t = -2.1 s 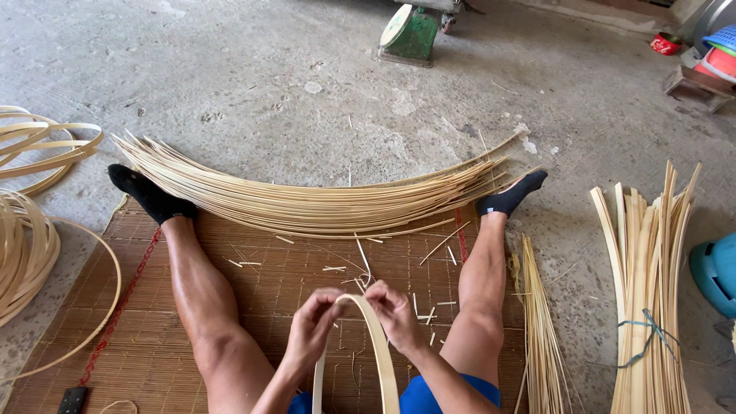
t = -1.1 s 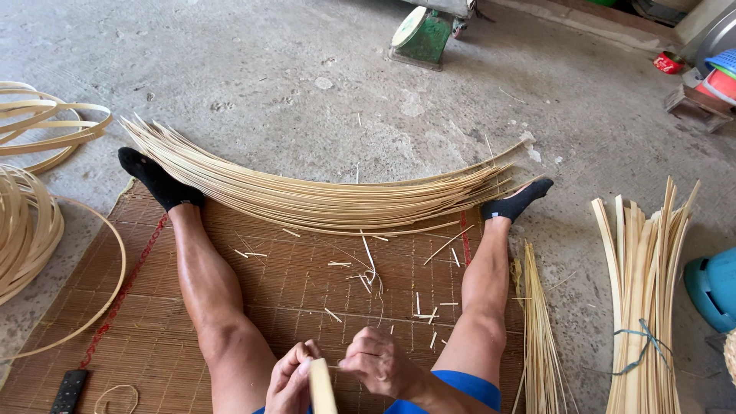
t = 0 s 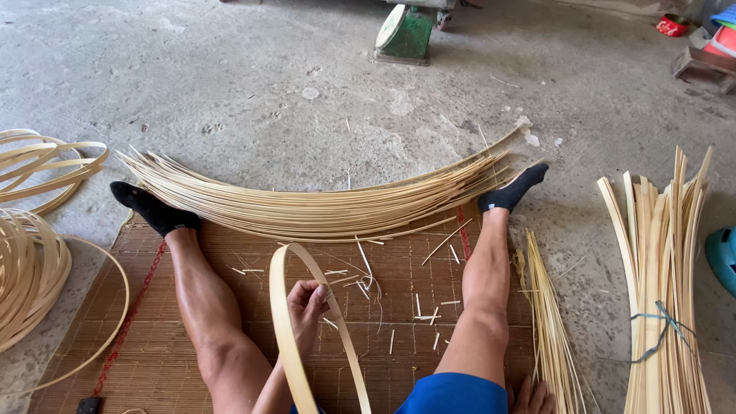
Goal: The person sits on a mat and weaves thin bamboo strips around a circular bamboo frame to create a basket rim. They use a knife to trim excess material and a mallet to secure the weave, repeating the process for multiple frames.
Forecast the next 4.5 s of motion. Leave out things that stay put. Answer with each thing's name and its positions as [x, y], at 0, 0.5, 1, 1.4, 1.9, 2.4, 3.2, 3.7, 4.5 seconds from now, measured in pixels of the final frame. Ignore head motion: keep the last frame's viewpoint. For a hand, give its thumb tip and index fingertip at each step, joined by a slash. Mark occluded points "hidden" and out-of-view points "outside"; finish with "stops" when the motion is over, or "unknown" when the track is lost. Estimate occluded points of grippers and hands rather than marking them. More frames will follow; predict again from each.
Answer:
bamboo hoop: [316, 334] [324, 337] [382, 366] [362, 375] [403, 386] [384, 294] [370, 328] [385, 267] [406, 289]
dark-bladed knife with wooden handle: hidden hidden [405, 372] [392, 370] [425, 361] outside [544, 384] stops
left hand: [322, 289]/[325, 291] [316, 291]/[318, 290] [351, 316]/[353, 313] [350, 321]/[351, 321] [364, 326]/[358, 327] [329, 257]/[330, 253] [335, 264]/[324, 279] [322, 281]/[326, 270] [335, 298]/[332, 276]
right hand: [480, 177]/[474, 176] [499, 262]/[493, 254] [391, 335]/[378, 313] [372, 338]/[361, 321] [399, 315]/[396, 308] [551, 405]/[567, 396] [434, 328]/[426, 303] [455, 288]/[460, 270] [426, 227]/[423, 213]

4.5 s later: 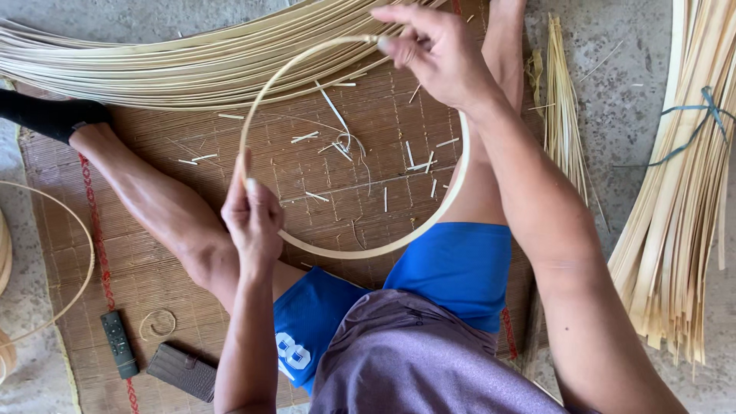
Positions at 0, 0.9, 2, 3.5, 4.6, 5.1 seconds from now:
bamboo hoop: [354, 147] [302, 108] [321, 119] hidden hidden hidden
long flat bamboo strip: hidden hidden hidden hidden [260, 96] [369, 207]
left hand: [259, 181]/[248, 148] [227, 180]/[201, 151] [252, 203]/[221, 174] [212, 92]/[222, 94] [229, 102]/[227, 90] [60, 208]/[60, 172]
right hand: [367, 40]/[359, 12] [419, 93]/[416, 62] [428, 102]/[431, 69] [360, 159]/[354, 154] [485, 66]/[474, 68] [528, 24]/[525, 27]

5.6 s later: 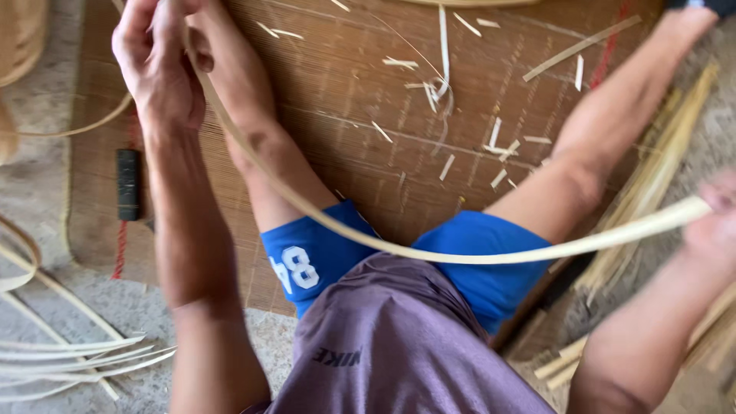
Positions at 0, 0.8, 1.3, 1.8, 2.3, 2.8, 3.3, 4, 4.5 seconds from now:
long flat bamboo strip: [403, 251] [392, 215] [388, 217] [397, 216] [429, 224] [428, 226] [449, 237] [447, 236] [436, 237]
thin bamboo binding strip: hidden hidden hidden hidden hidden [671, 174] [559, 134] [476, 123] [454, 177]
left hand: [183, 12]/[195, 14] [410, 153]/[415, 153] [414, 158]/[415, 155] [409, 166]/[413, 160] [413, 166]/[419, 155] [414, 171]/[421, 160] [425, 234]/[449, 208] [429, 238]/[448, 211] [414, 234]/[440, 202]

